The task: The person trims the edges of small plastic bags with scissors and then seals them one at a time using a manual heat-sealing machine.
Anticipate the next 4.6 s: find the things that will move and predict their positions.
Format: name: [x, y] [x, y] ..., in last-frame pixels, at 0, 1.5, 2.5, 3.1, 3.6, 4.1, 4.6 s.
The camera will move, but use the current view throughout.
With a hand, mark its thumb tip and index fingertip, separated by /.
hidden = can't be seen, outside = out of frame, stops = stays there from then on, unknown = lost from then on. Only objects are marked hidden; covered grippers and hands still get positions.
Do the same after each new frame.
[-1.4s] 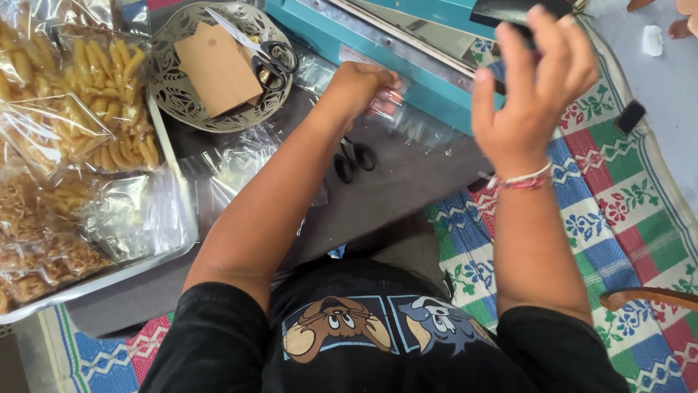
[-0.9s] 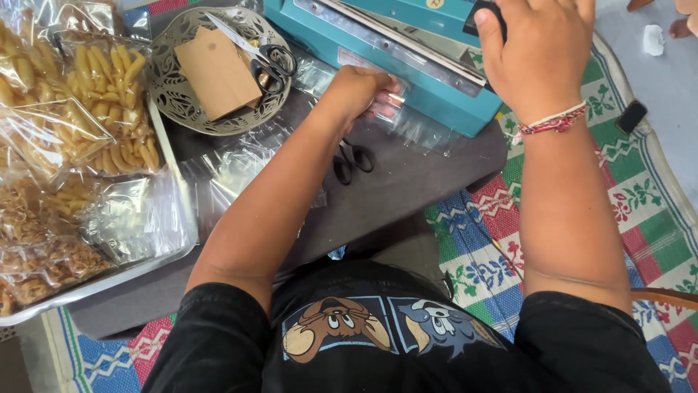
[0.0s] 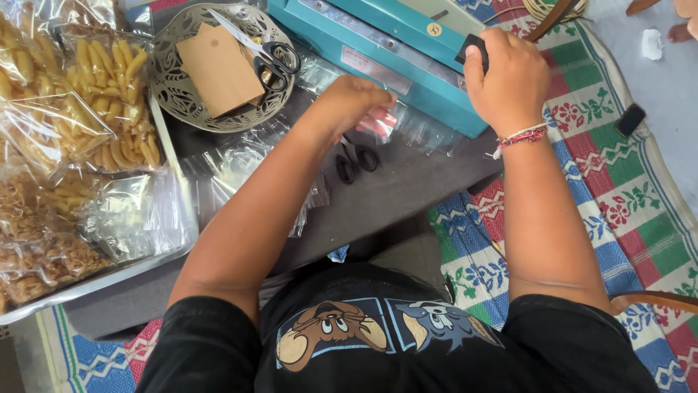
teal heat sealer lever with black handle: [401, 20] [410, 8] [442, 2] [442, 2] [442, 2] outside [413, 8]
small clear plastic bag: [380, 120] [353, 161] [348, 118] [372, 124] [383, 115] [385, 107] [383, 108]
left hand: [395, 99]/[392, 104] [323, 189]/[321, 204] [317, 175]/[318, 181] [388, 85]/[403, 67] [402, 68]/[403, 61] [395, 63]/[381, 53] [395, 64]/[373, 54]
right hand: [476, 50]/[486, 45] [486, 26]/[494, 23] [397, 89]/[384, 60] [349, 193]/[340, 182] [418, 141]/[413, 138] [489, 16]/outside [482, 33]/[495, 16]

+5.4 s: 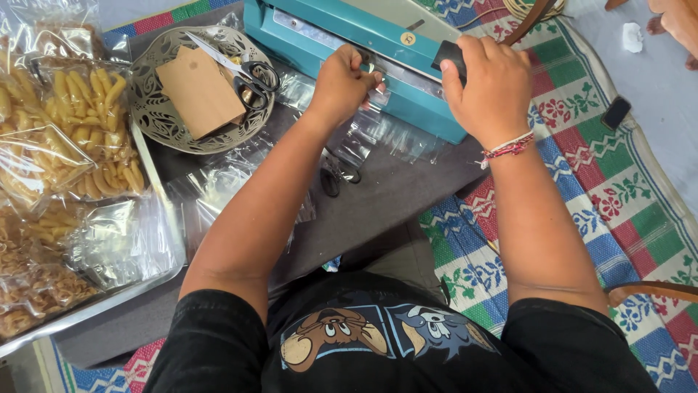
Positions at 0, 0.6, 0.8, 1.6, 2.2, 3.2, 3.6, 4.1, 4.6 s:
teal heat sealer lever with black handle: [376, 28] [376, 31] [376, 33] [373, 28] [399, 44] stops
small clear plastic bag: [365, 118] [340, 156] [328, 178] [341, 173] [334, 179] [180, 217] [163, 231] [151, 231] hidden
left hand: [376, 77]/[353, 69] [356, 137]/[338, 114] [340, 164]/[334, 140] [323, 203]/[325, 201] [317, 200]/[326, 199] [199, 234]/[201, 240] [138, 242]/[136, 236] [101, 238]/[80, 229] [239, 161]/[232, 147]
right hand: [448, 63]/[461, 47] [447, 65]/[459, 49] [447, 65]/[460, 50] [450, 58]/[463, 44] [387, 125]/[394, 97] [348, 162]/[357, 115] [322, 198]/[320, 162] [361, 168]/[388, 138] [354, 168]/[364, 132]

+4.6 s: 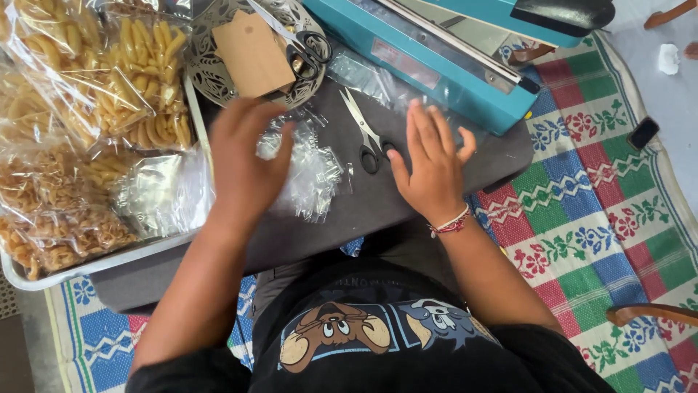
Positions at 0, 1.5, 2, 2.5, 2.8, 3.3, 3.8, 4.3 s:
teal heat sealer lever with black handle: [491, 10] [453, 2] [443, 10] [442, 19] [438, 23] [437, 20] [439, 8] [479, 3]
small clear plastic bag: hidden [420, 89] [420, 91] [399, 145] [365, 185] [376, 168] [381, 161] [380, 154]
left hand: [288, 124]/[284, 109] [426, 61]/[430, 74] [428, 59]/[428, 76] [397, 128]/[396, 126] [366, 175]/[370, 176] [351, 197]/[351, 203] [353, 199]/[352, 206] [351, 195]/[352, 199]
right hand: [393, 148]/[407, 113] [515, 30]/[529, 20] [504, 51]/[516, 38] [502, 53]/[513, 40] [503, 51]/[513, 41] [503, 51]/[514, 39] [508, 40]/[521, 31] [464, 91]/[487, 67]

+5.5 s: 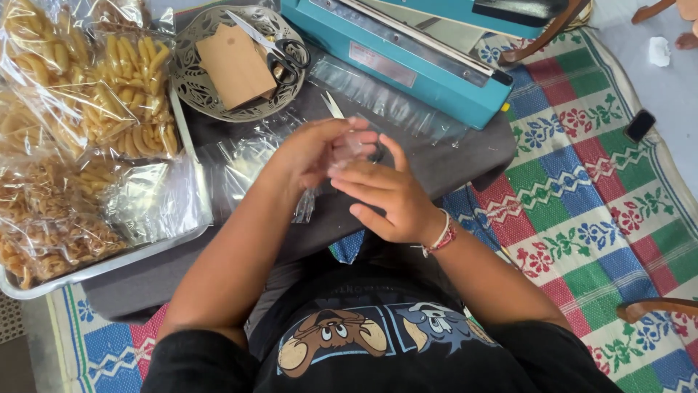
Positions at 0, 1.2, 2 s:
small clear plastic bag: [347, 155] [392, 119] [389, 103]
left hand: [348, 120]/[366, 123] [413, 80]/[417, 77] [405, 51]/[408, 63]
right hand: [350, 207]/[331, 183] [372, 196]/[365, 179] [512, 15]/outside

